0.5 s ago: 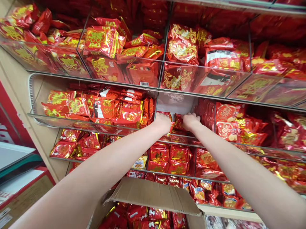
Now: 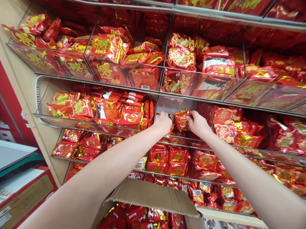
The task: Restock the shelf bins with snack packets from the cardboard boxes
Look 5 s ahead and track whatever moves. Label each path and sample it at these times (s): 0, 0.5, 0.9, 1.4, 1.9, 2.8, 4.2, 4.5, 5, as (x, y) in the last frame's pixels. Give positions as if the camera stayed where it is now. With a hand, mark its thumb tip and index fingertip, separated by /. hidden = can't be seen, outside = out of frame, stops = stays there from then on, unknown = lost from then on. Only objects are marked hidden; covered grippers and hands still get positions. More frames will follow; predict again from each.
red and gold snack packet: (181, 120) (181, 128) (180, 129) (179, 128) (174, 131) (170, 129) (171, 137) (174, 139) (174, 139)
left hand: (167, 130)/(168, 122) (168, 126)/(175, 111) (180, 126)/(177, 116) (179, 136)/(177, 120) (168, 138)/(174, 120) (171, 144)/(170, 117) (176, 137)/(173, 112) (180, 109)/(177, 106) (173, 122)/(175, 107)
right hand: (187, 117)/(186, 115) (185, 124)/(187, 125) (182, 131)/(185, 125) (175, 133)/(183, 131) (177, 138)/(174, 137) (184, 122)/(181, 116) (184, 122)/(186, 120) (183, 124)/(187, 120) (183, 126)/(184, 114)

